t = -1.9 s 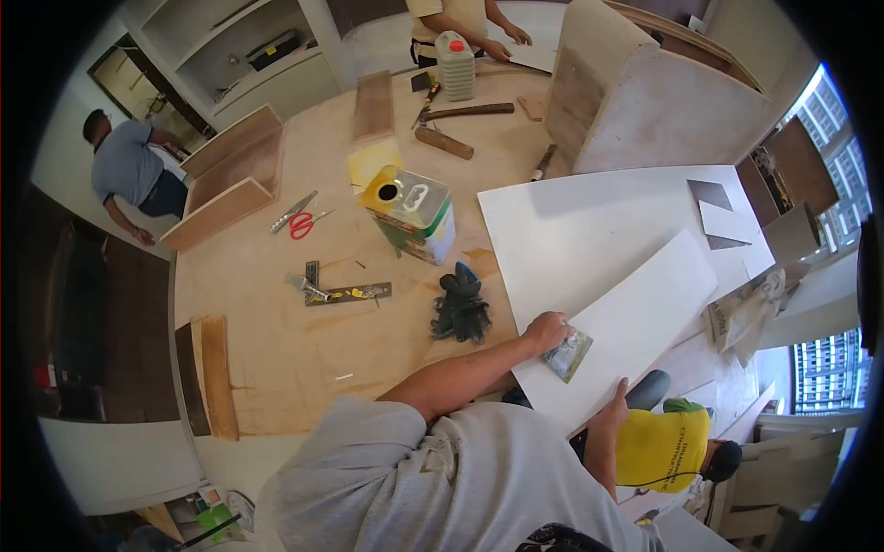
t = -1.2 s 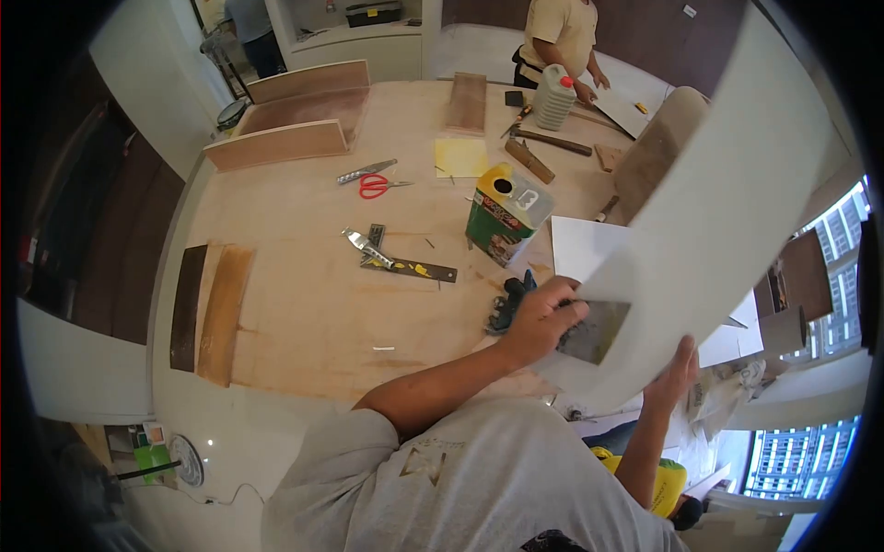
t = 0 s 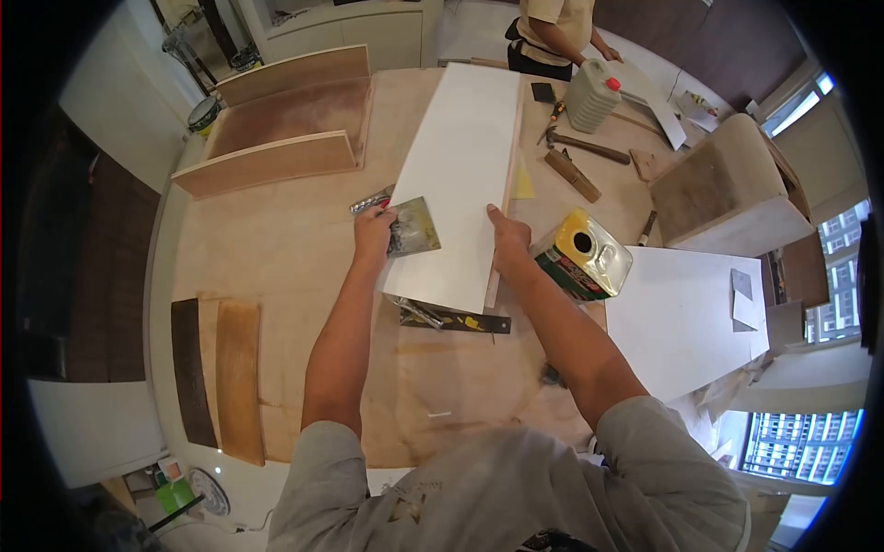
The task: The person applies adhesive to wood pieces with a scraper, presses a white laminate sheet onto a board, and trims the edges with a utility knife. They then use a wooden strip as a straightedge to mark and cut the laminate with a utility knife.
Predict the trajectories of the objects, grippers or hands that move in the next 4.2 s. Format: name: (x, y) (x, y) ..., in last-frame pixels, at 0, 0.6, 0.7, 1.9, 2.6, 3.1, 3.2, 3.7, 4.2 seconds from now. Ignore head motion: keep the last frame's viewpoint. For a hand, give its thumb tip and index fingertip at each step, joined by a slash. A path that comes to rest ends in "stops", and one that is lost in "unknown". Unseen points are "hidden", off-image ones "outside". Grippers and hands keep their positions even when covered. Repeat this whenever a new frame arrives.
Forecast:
white laminated board: (460, 179) (461, 169) (462, 164) (417, 169) stops
metal scraper: (412, 228) (424, 205) (426, 201) (389, 222) (387, 263) (354, 301) (353, 296) (354, 295) (364, 396)
brown plywood plank: (492, 90) (492, 90) (492, 90) (492, 90) (492, 90) (492, 90) (492, 90) (499, 91) (566, 194)
left hand: (394, 208)/(397, 210) (413, 186)/(412, 194) (417, 182)/(414, 189) (373, 208)/(375, 207) (373, 242)/(376, 246) (332, 295)/(338, 293) (332, 290)/(337, 290) (331, 289)/(337, 289) (342, 393)/(353, 377)
right hand: (490, 207)/(494, 225) (493, 192)/(494, 207) (493, 186)/(496, 199) (457, 157)/(473, 158) (439, 185)/(431, 185) (479, 117)/(508, 112) (474, 119)/(505, 112) (502, 99)/(512, 114) (661, 349)/(597, 281)

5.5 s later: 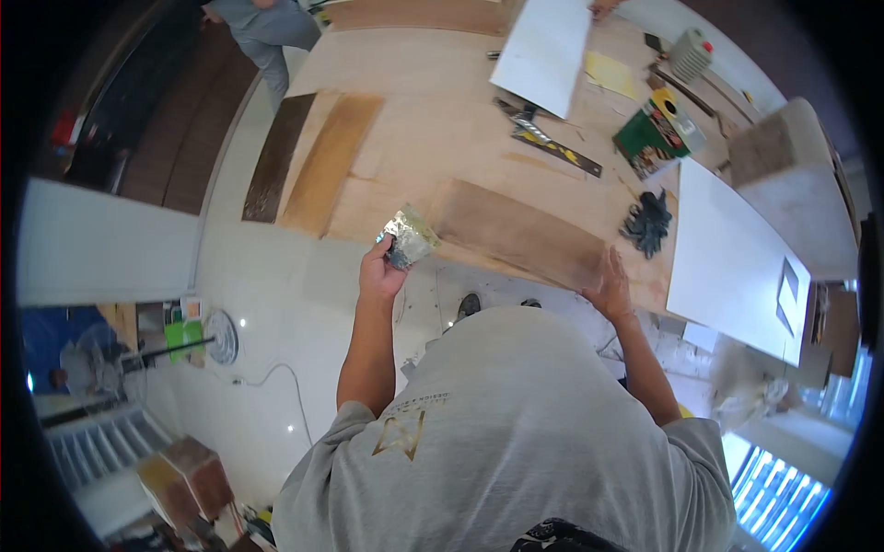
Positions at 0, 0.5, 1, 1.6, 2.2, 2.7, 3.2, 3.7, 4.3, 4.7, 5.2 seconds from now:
metal scraper: (407, 239) (513, 232) (677, 130) stops
brown plywood plank: (522, 235) (537, 246) (537, 246) (537, 246) (523, 240) (523, 247) (666, 294) (696, 260) (700, 258) (680, 263) (690, 254)
dark rag: (646, 224) (646, 224) (646, 224) (646, 224) (646, 224) (646, 224) (646, 224) (646, 224) (646, 224) (623, 232) (483, 140)
left hand: (385, 234)/(394, 226) (497, 210)/(506, 211) (663, 120)/(663, 123) (636, 202)/(636, 213) (461, 237)/(454, 234) (464, 222)/(434, 210) (661, 243)/(653, 227) (710, 196)/(705, 185) (708, 213)/(709, 201) (640, 223)/(644, 211) (590, 157)/(584, 133)
right hand: (583, 292)/(605, 248) (600, 365)/(604, 359) (622, 378)/(627, 376) (636, 388)/(635, 385) (613, 292)/(626, 270) (590, 267)/(593, 265) (707, 363)/(691, 360) (705, 328)/(690, 333) (699, 322)/(688, 321) (676, 330)/(667, 325) (692, 312)/(679, 318)

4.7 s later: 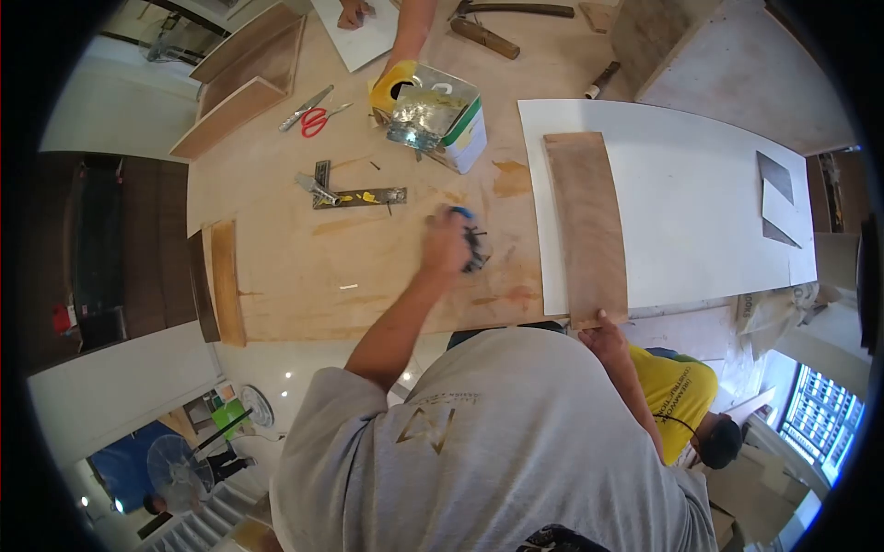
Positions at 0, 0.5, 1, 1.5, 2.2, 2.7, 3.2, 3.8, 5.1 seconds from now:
brown plywood plank: (590, 225) (580, 223) (572, 210) (574, 205) (567, 201) stops
dark rag: (467, 240) (303, 220) stops
left hand: (458, 238)/(460, 220) (358, 207)/(339, 189) (535, 215)/(530, 212) (547, 207)/(539, 198) (548, 208)/(537, 197) (482, 217)/(480, 207) (333, 193)/(323, 201) (340, 210)/(328, 208) (272, 386)/(250, 339)
right hand: (592, 318)/(585, 310) (586, 308)/(576, 315) (579, 289)/(568, 302) (582, 283)/(574, 304) (564, 277)/(603, 247) (549, 274)/(596, 241) (548, 275)/(597, 242) (540, 276)/(591, 242) (552, 286)/(597, 247)

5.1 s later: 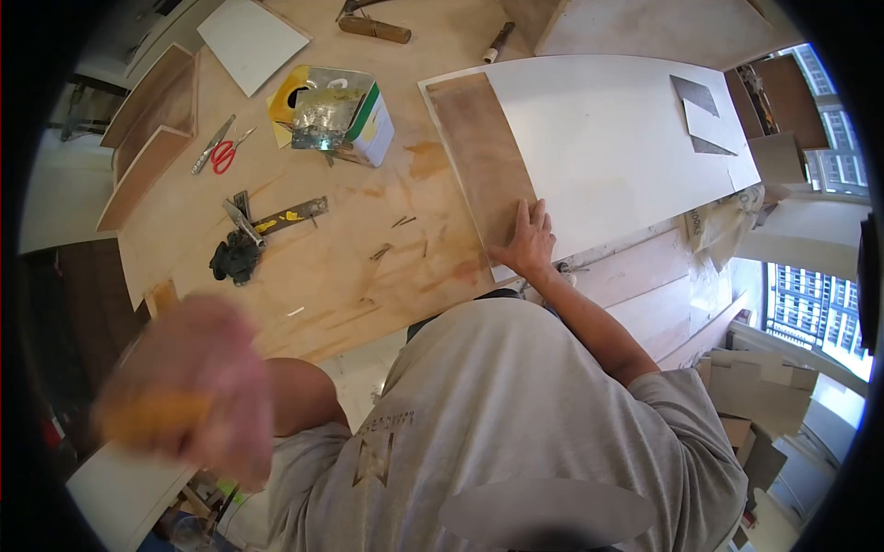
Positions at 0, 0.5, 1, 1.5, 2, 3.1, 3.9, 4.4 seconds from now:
yellow pencil: (155, 414) (353, 228) (369, 213) (394, 210) (520, 202) (494, 84) (563, 226) (535, 173)
left hand: (220, 425)/(177, 374) (357, 248)/(342, 213) (372, 236)/(362, 204) (396, 231)/(388, 202) (516, 216)/(514, 201) (513, 157)/(498, 141) (507, 161)/(492, 144) (484, 172)/(465, 177)
right hand: (494, 251)/(529, 201) (491, 250)/(525, 197) (492, 252)/(524, 198) (494, 249)/(526, 197) (527, 211)/(510, 212) (498, 90)/(498, 92) (571, 230)/(558, 224) (529, 181)/(528, 165)

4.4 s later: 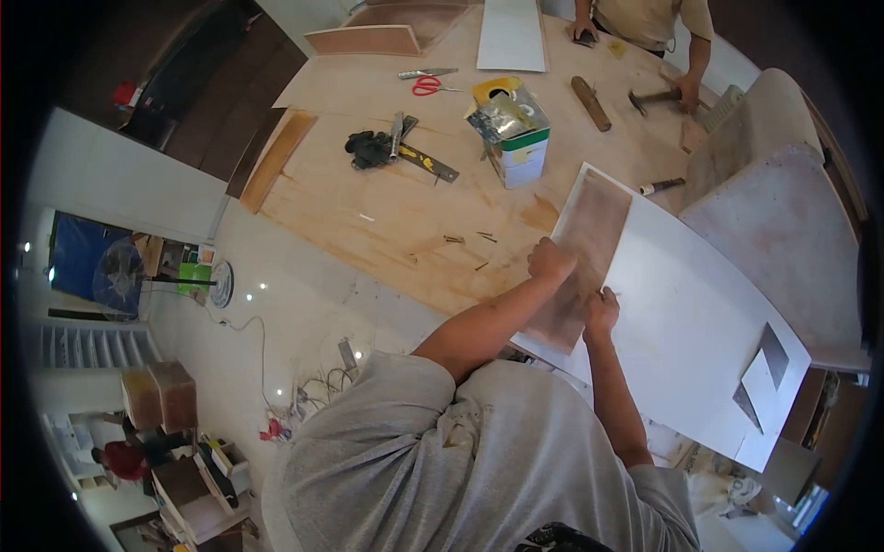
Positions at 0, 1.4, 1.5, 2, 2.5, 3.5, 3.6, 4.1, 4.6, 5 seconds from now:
brown plywood plank: (581, 262) (322, 169) stops
large white laminate sheet: (670, 317) (670, 317) (670, 317) (652, 317) (659, 316) (658, 311) (658, 307) (622, 290) (606, 296) (616, 295)
left hand: (566, 254)/(552, 248) (328, 167)/(324, 164) (375, 190)/(376, 182) (555, 186)/(558, 174) (515, 155)/(514, 147) (531, 278)/(521, 273) (530, 284)/(523, 285) (479, 275)/(473, 273) (462, 288)/(450, 287) (471, 282)/(464, 283)
right hand: (591, 295)/(602, 286) (559, 390)/(558, 396) (560, 389)/(562, 396) (592, 367)/(599, 393) (597, 382)/(597, 387) (611, 388)/(608, 390) (609, 385)/(607, 387) (590, 389)/(587, 395) (633, 406)/(624, 403) (634, 399)/(625, 406)

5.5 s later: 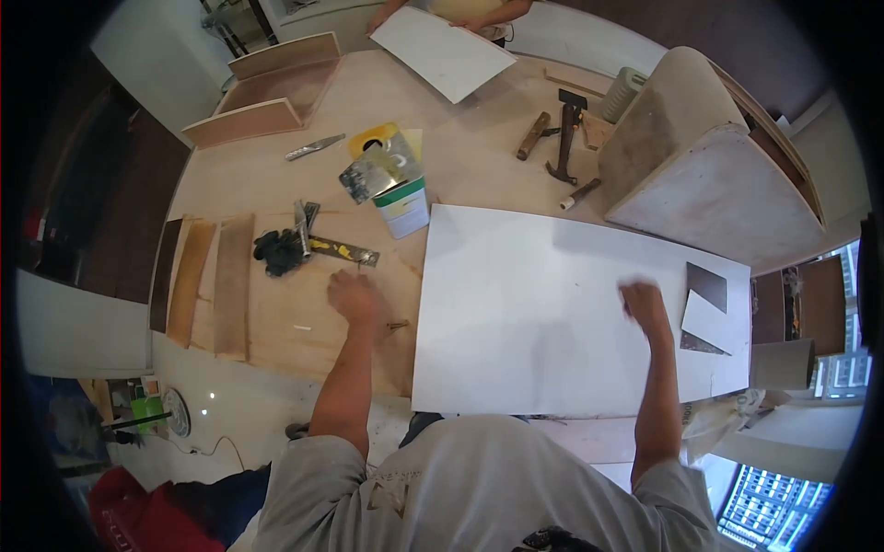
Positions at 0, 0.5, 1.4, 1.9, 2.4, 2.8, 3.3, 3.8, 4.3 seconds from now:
yellow pencil: hidden hidden (549, 116) (495, 295) (576, 140) (577, 116) (580, 131) (583, 145) hidden
silver utility knife: (303, 228) (303, 228) (303, 228) (303, 228) (307, 248) (319, 269) stops
left hand: (363, 276)/(346, 274) (361, 277)/(340, 274) (360, 277)/(338, 275) (329, 255)/(302, 247) (313, 268)/(298, 258) (325, 298)/(310, 285) stops
right hand: (623, 284)/(628, 303) (576, 115)/(577, 115) (557, 126)/(558, 126) (503, 308)/(502, 306) (579, 146)/(585, 128) (585, 129)/(585, 123) (585, 148)/(589, 151) (586, 151)/(586, 155) (618, 61)/(622, 50)

